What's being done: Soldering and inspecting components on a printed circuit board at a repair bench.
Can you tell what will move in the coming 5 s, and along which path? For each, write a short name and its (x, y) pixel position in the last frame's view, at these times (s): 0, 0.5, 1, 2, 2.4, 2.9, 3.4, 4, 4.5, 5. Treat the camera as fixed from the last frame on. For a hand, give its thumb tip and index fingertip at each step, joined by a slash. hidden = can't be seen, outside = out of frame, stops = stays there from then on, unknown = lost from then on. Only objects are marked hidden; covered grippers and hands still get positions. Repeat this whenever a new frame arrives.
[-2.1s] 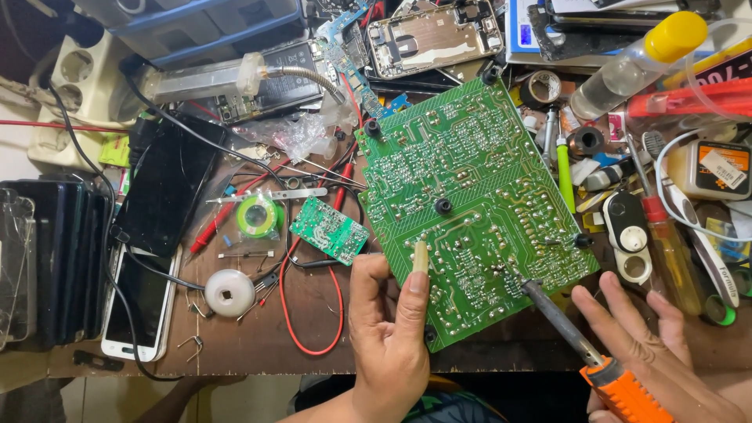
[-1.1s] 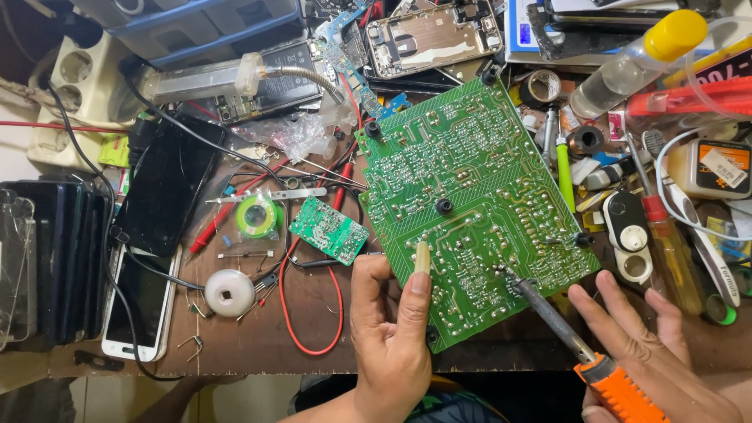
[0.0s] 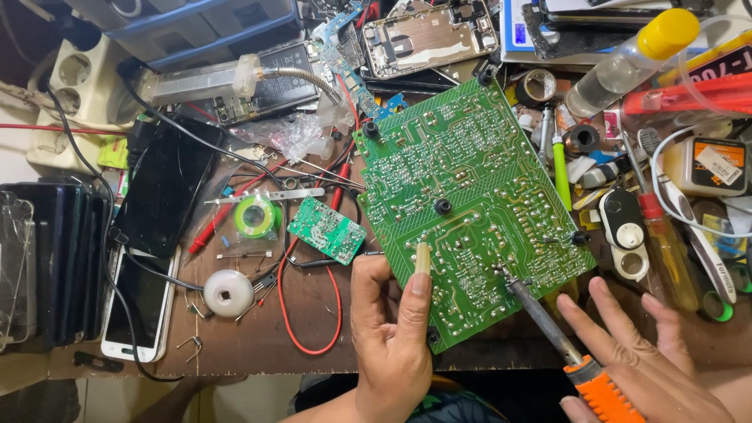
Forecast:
right hand: (565, 396)/(560, 299) (583, 401)/(572, 299) (579, 406)/(572, 302) (584, 397)/(561, 315) (583, 393)/(572, 336) (588, 402)/(572, 358) (586, 403)/(585, 390) (589, 404)/(560, 357) (583, 394)/(575, 352) (576, 390)/(593, 396)

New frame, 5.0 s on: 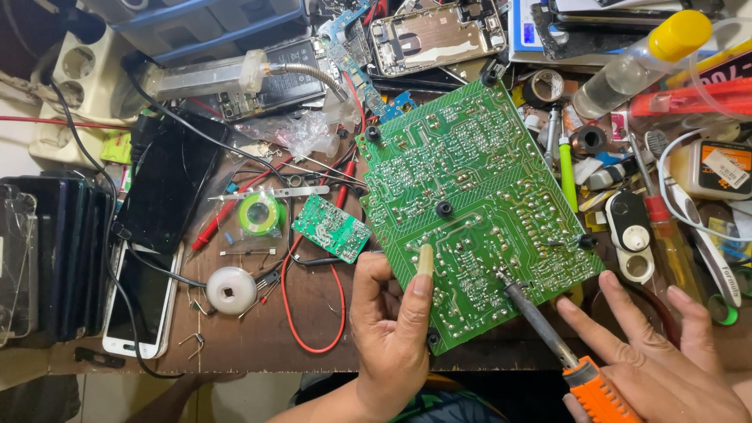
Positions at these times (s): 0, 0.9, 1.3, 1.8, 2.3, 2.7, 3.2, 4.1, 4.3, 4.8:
orange soldering iron: (580, 374) (593, 372) (594, 369) (598, 369) (596, 367) (595, 365) (603, 366) (604, 368) (602, 367) (619, 368)
right hand: (577, 392)/(594, 398) (587, 396)/(599, 398) (590, 395)/(588, 358) (593, 393)/(576, 295) (590, 396)/(568, 325) (591, 393)/(584, 359) (604, 398)/(575, 291) (608, 403)/(574, 293) (606, 402)/(576, 292) (616, 402)/(581, 292)

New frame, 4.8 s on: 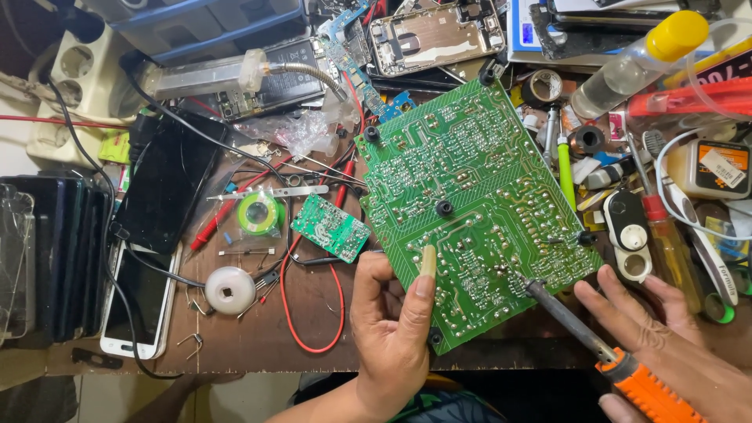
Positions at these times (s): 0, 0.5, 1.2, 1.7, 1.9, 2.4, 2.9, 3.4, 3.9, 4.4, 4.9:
orange soldering iron: (618, 365) (606, 364) (601, 371) (597, 371) (602, 371) (607, 372) (601, 371) (602, 368) (593, 370) (648, 348) (644, 241)
left hand: (422, 280)/(403, 294) (436, 285)/(409, 293) (435, 285)/(407, 295) (436, 285)/(406, 291) (435, 284)/(408, 294) (437, 285)/(407, 295) (436, 284)/(409, 297) (436, 285)/(408, 298) (437, 285)/(411, 296) (433, 284)/(412, 292) (403, 270)/(397, 285)
right hand: (615, 399)/(580, 290) (595, 395)/(581, 283) (587, 400)/(577, 297) (583, 397)/(569, 321) (585, 395)/(573, 296) (589, 396)/(575, 296) (589, 399)/(575, 299) (588, 397)/(573, 299) (578, 396)/(569, 301) (617, 372)/(622, 271) (570, 271)/(597, 238)

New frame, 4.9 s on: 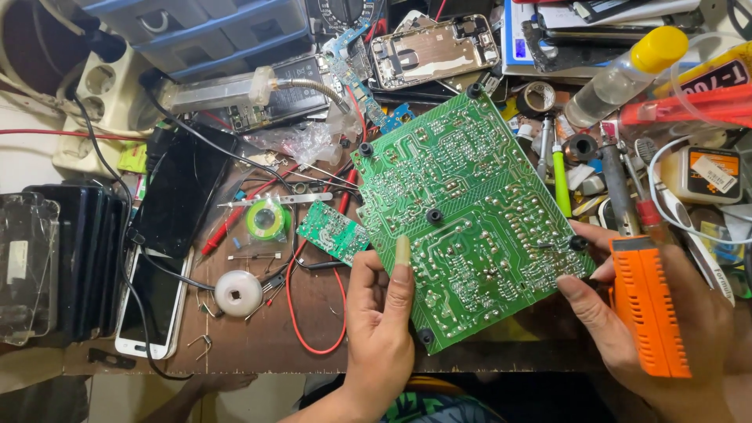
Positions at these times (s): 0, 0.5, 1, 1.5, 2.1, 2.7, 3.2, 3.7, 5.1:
orange soldering iron: (633, 244) (634, 252) (653, 260) (651, 262) (653, 267) (648, 267) (658, 276) (641, 282) (623, 389)
thin piece of solder wire: hidden hidden hidden (361, 274) (250, 220) (278, 229) (309, 252) (358, 286) (452, 265)
left hand: (401, 272)/(396, 287) (410, 283)/(405, 289) (328, 285)/(331, 258) (355, 288)/(348, 278) (227, 228)/(236, 230) (255, 236)/(259, 239) (286, 263)/(288, 265) (342, 327)/(346, 283) (443, 266)/(436, 267)
right hand: (563, 274)/(589, 243) (575, 274)/(595, 280) (597, 279)/(616, 294) (597, 279)/(612, 284) (599, 283)/(614, 289) (595, 283)/(611, 286) (602, 293)/(621, 291) (590, 295)/(601, 297) (603, 417)/(596, 304)

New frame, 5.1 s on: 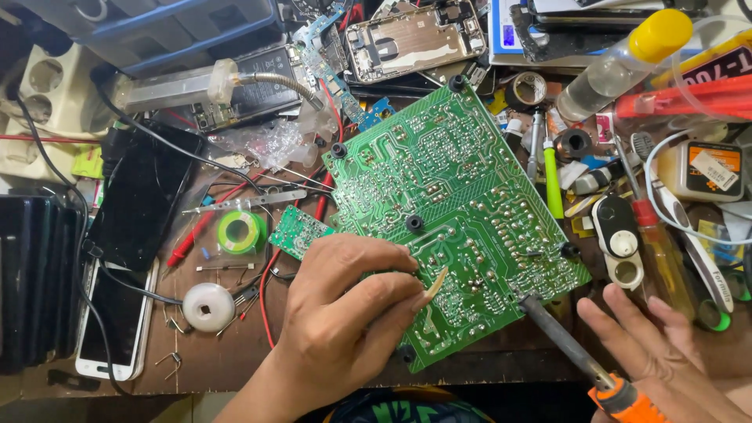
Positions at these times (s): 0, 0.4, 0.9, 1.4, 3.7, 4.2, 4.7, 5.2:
orange soldering iron: (617, 396) (591, 381) (591, 381) (582, 383) (588, 388) (576, 391) stops
thin piece of solder wire: (430, 289) (435, 299) (431, 300) (430, 298) (432, 300) stops
right hand: outside/(589, 308) (585, 413)/(570, 301) (575, 417)/(572, 319) (585, 401)/(593, 301) (626, 342)/(574, 310) outside/(565, 314) (574, 397)/(581, 352) (570, 408)/(574, 383)

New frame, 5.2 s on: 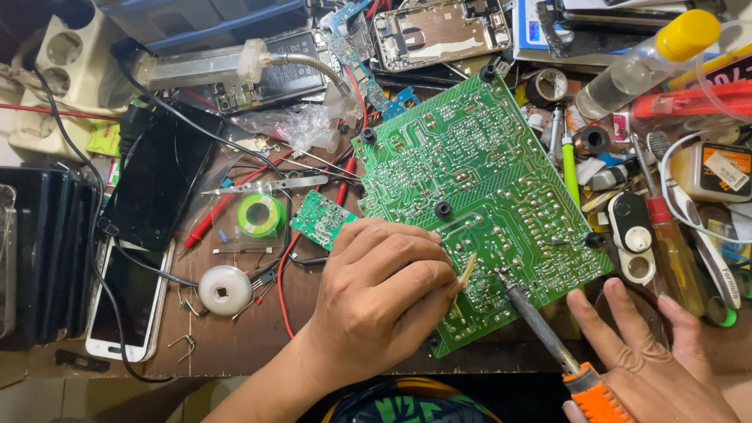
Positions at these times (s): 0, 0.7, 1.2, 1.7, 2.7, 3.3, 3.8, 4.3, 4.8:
orange soldering iron: (582, 380) (598, 380) (590, 382) (598, 382) (588, 377) (587, 377) (585, 377) (588, 377) (643, 388)
thin piece of solder wire: (468, 280) (466, 279) (467, 279) (466, 280) (468, 279) (466, 281) (466, 280) (466, 280) (452, 315)
left hand: (459, 269)/(446, 280) (458, 270)/(442, 279) (460, 270)/(444, 279) (460, 272)/(444, 281) (461, 271)/(444, 279) (459, 271)/(444, 280) (459, 272)/(444, 280) (458, 272)/(443, 281) (446, 311)/(436, 309)
right hand: (576, 398)/(579, 375) (587, 404)/(585, 302) (664, 296)/(605, 282) (596, 392)/(604, 301) (583, 401)/(587, 378) (584, 404)/(595, 399) (582, 394)/(581, 370) (580, 397)/(577, 374) (599, 400)/(591, 357)

